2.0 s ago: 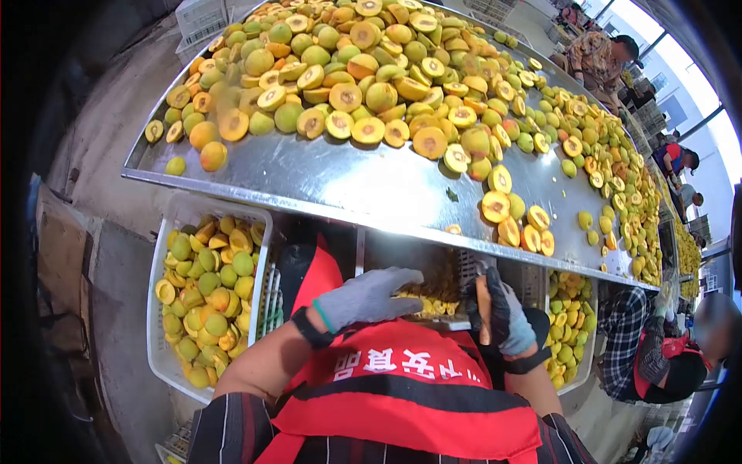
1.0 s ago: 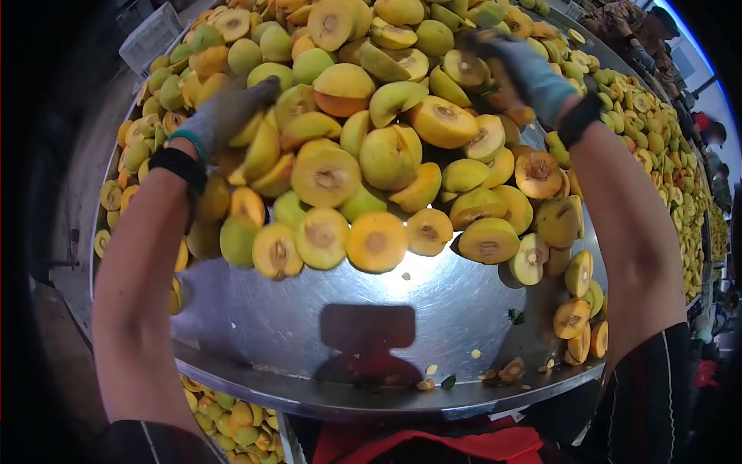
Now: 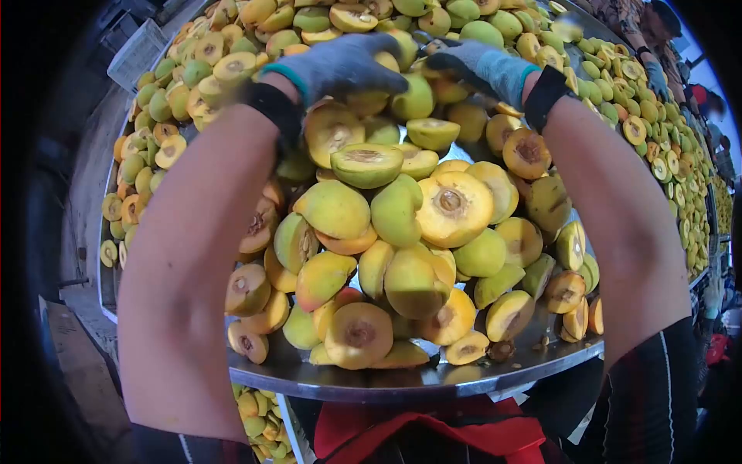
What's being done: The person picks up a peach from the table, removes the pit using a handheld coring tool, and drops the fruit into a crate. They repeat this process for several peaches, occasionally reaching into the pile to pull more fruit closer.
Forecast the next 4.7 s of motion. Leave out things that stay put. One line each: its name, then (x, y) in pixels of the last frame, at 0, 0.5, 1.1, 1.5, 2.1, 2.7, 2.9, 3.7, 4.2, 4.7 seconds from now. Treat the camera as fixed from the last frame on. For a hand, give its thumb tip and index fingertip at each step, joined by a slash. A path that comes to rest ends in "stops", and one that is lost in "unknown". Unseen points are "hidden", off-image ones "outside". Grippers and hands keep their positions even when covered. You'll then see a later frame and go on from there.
wooden-handled coring tool: (438, 60) (478, 141) (551, 455) outside outside outside outside (529, 460) (519, 462) outside
yellow-green peach half: (358, 334) (358, 334) (358, 334) (358, 334) (358, 334) (358, 334) (358, 334) (358, 334) (357, 331) (465, 453)
heap of peach halves: (388, 220) (421, 248) (409, 211) stops
left hand: (403, 92)/(402, 55) (440, 206)/(470, 150) outside outside outside outside outside outside (376, 369)/(340, 331) outside/(490, 458)
right hand: (427, 58)/(435, 70) (470, 169)/(463, 141) outside/(541, 442) outside outside outside outside (542, 444)/(518, 455) (536, 450)/(501, 444) outside

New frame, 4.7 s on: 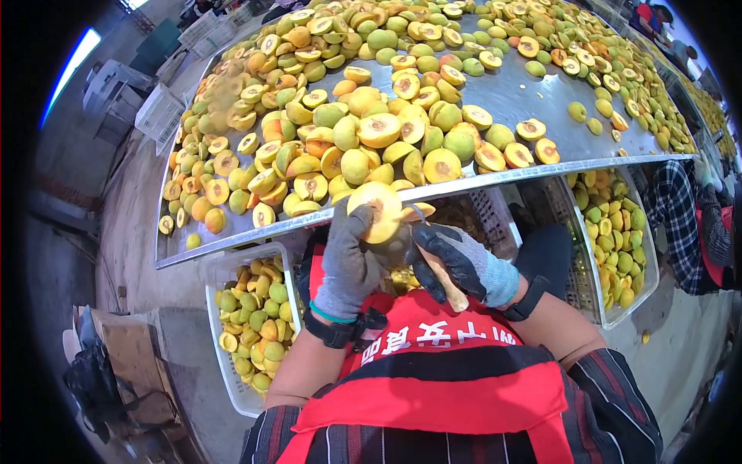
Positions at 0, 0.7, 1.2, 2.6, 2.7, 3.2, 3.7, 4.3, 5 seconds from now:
wooden-handled coring tool: (437, 266) (425, 244) (424, 267) (477, 263) (478, 264) (476, 267) (424, 243) (423, 256) (439, 296)
yellow-green peach half: (374, 211) (393, 224) (403, 234) (287, 260) (255, 292) hidden hidden hidden hidden
yellow peach half: (305, 210) (305, 210) (305, 210) (305, 210) (305, 210) (303, 204) (377, 214) (393, 230) (406, 235)
left hand: (362, 208)/(381, 195) (385, 232)/(381, 196) (398, 233)/(409, 215) (268, 259)/(280, 242) (236, 278)/(237, 264) (319, 207)/(309, 193) (365, 214)/(370, 194) (386, 236)/(391, 207) (389, 228)/(409, 215)
right hand: (423, 232)/(411, 260) (410, 247)/(419, 257) (404, 263)/(409, 269) (478, 224)/(459, 252) (477, 226)/(455, 248) (477, 226)/(459, 261) (416, 259)/(421, 256) (402, 269)/(403, 266) (412, 257)/(413, 296)

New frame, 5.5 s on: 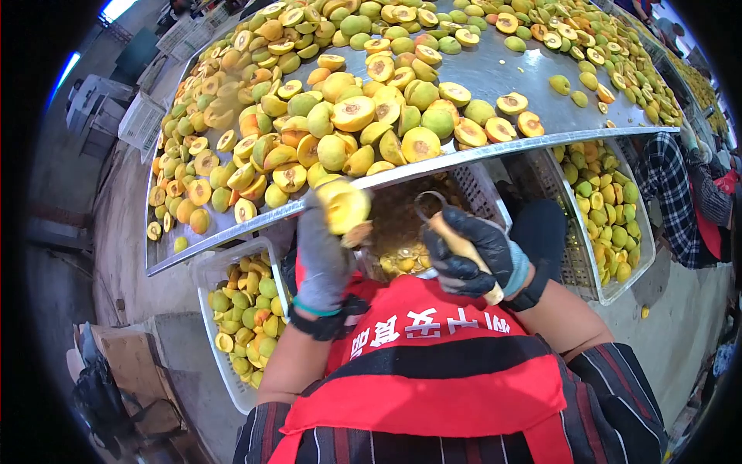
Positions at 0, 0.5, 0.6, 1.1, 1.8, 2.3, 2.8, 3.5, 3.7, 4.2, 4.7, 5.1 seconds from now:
wooden-handled coring tool: (458, 246) (469, 240) (481, 239) (469, 250) (408, 219) (399, 223) (418, 276) (461, 236) (470, 245) (463, 249) (416, 237) (414, 212)
yellow peach half: (344, 208) (362, 217) (303, 241) hidden hidden hidden hidden hidden hidden hidden hidden hidden
yellow-orange peach half: (329, 181) (329, 181) (329, 181) (332, 180) (362, 202) (371, 205) (384, 214) (322, 227) (252, 286) hidden hidden hidden
blushed yellow peach half: (290, 176) (290, 176) (290, 176) (290, 176) (290, 176) (290, 176) (290, 176) (290, 176) (290, 176) (284, 174) (377, 205) (372, 227)
left hand: (310, 202)/(337, 192) (364, 222)/(358, 195) (301, 246)/(296, 222) (333, 195)/(325, 170) (339, 191)/(360, 179) (362, 219)/(363, 173) (366, 201)/(382, 187) (318, 225)/(315, 205) (253, 265)/(245, 250) (294, 187)/(280, 168) (389, 234)/(368, 179) (356, 234)/(376, 201)
right hand: (452, 211)/(439, 248) (463, 207)/(452, 236) (473, 206)/(461, 234) (464, 221)/(450, 248) (392, 228)/(402, 232) (385, 237)/(400, 241) (380, 251)/(394, 276) (462, 193)/(449, 236) (467, 202)/(460, 250) (450, 214)/(437, 238) (399, 210)/(396, 204) (405, 220)/(411, 217)

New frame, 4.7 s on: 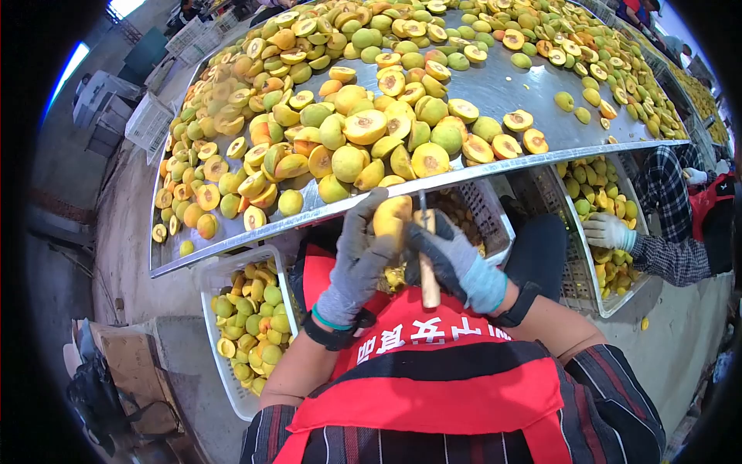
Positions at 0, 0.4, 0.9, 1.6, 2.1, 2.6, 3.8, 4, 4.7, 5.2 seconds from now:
wooden-handled coring tool: (427, 249) (427, 226) (412, 245) (410, 248) (413, 254) (405, 267) (434, 268) (445, 260) (452, 257) (452, 250)
blushed yellow peach half: (392, 218) (386, 239) (378, 239) (375, 242) (377, 250) (376, 243) (398, 222) (375, 220) hidden hidden
large yellow peach half: (347, 162) (347, 162) (347, 162) (347, 162) (347, 162) (347, 162) (347, 162) (347, 162) (347, 162) (323, 165)
left hand: (403, 247)/(383, 193) (373, 245)/(389, 214) (361, 241)/(382, 213) (373, 249)/(382, 214) (393, 260)/(381, 215) (388, 231)/(394, 215) (378, 202)/(400, 193) (331, 203)/(375, 190) (311, 206)/(292, 184) (305, 155)/(324, 155)
right hand: (411, 224)/(408, 218) (419, 233)/(423, 231) (406, 265)/(419, 247) (403, 267)/(420, 250) (405, 276)/(419, 259) (395, 282)/(399, 267) (421, 249)/(415, 272) (436, 244)/(420, 259) (455, 213)/(437, 259) (438, 224)/(429, 239)

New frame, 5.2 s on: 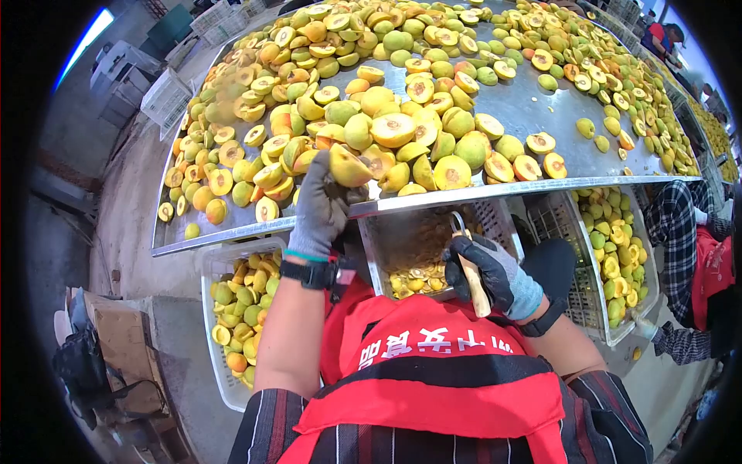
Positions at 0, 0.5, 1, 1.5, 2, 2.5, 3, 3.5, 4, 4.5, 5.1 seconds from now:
wooden-handled coring tool: (470, 267) (424, 240) (433, 233) (418, 243) (415, 249) (410, 260) (399, 254) (407, 256) (426, 246) (405, 255) (400, 231)
large yellow peach half: (348, 166) (378, 226) (385, 238) (386, 242) (389, 244) (388, 243) (397, 233) (427, 244) (407, 224) (389, 229) (376, 235)
left hand: (332, 153)/(350, 156) (348, 214)/(381, 198) (365, 237)/(387, 206) (347, 228)/(395, 216) (384, 233)/(401, 213) (394, 236)/(395, 220) (394, 220)/(401, 201) (426, 238)/(434, 232) (388, 222)/(395, 191) (384, 222)/(387, 194) (393, 238)/(379, 218)
right hand: (460, 240)/(447, 253) (409, 246)/(415, 251) (416, 247)/(423, 251) (410, 262)/(426, 242) (406, 273)/(419, 255) (400, 283)/(401, 264) (388, 267)/(384, 261) (403, 276)/(399, 266) (406, 260)/(408, 246) (393, 272)/(395, 253) (395, 287)/(389, 262)

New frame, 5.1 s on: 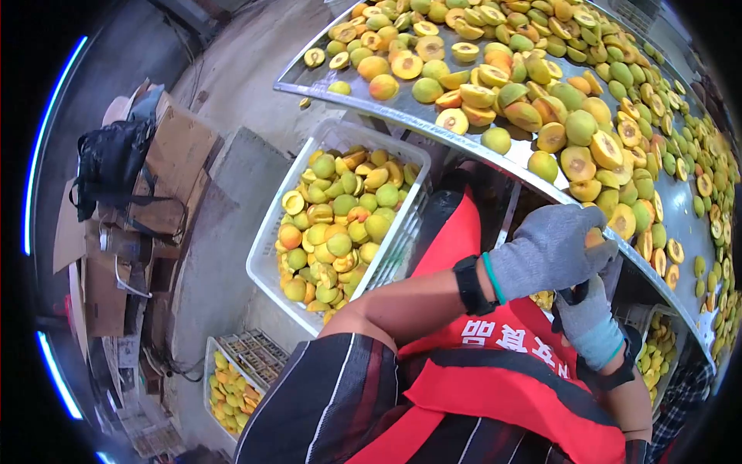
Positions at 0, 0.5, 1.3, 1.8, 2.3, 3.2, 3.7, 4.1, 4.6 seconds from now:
wooden-handled coring tool: (592, 244) (579, 270) (577, 278) (594, 287) (592, 298) (587, 288) (585, 295) (592, 300) (617, 297)
large yellow peach half: (591, 235) (569, 226) (582, 239) (596, 237) (593, 238) (591, 245) (582, 253) (583, 231) (459, 212)
left hand: (604, 250)/(598, 223) (592, 225)/(596, 225) (587, 221)/(592, 216) (601, 219)/(602, 207) (598, 220)/(601, 208) (596, 232)/(607, 226) (595, 232)/(602, 242) (573, 195)/(597, 212) (461, 189)/(471, 185)
right hand: (555, 285)/(562, 260) (563, 268)/(562, 280) (560, 271)/(559, 279) (583, 262)/(583, 279) (584, 277)/(577, 294) (573, 280)/(564, 300) (571, 286)/(568, 300) (587, 286)/(577, 305) (626, 272)/(610, 282)

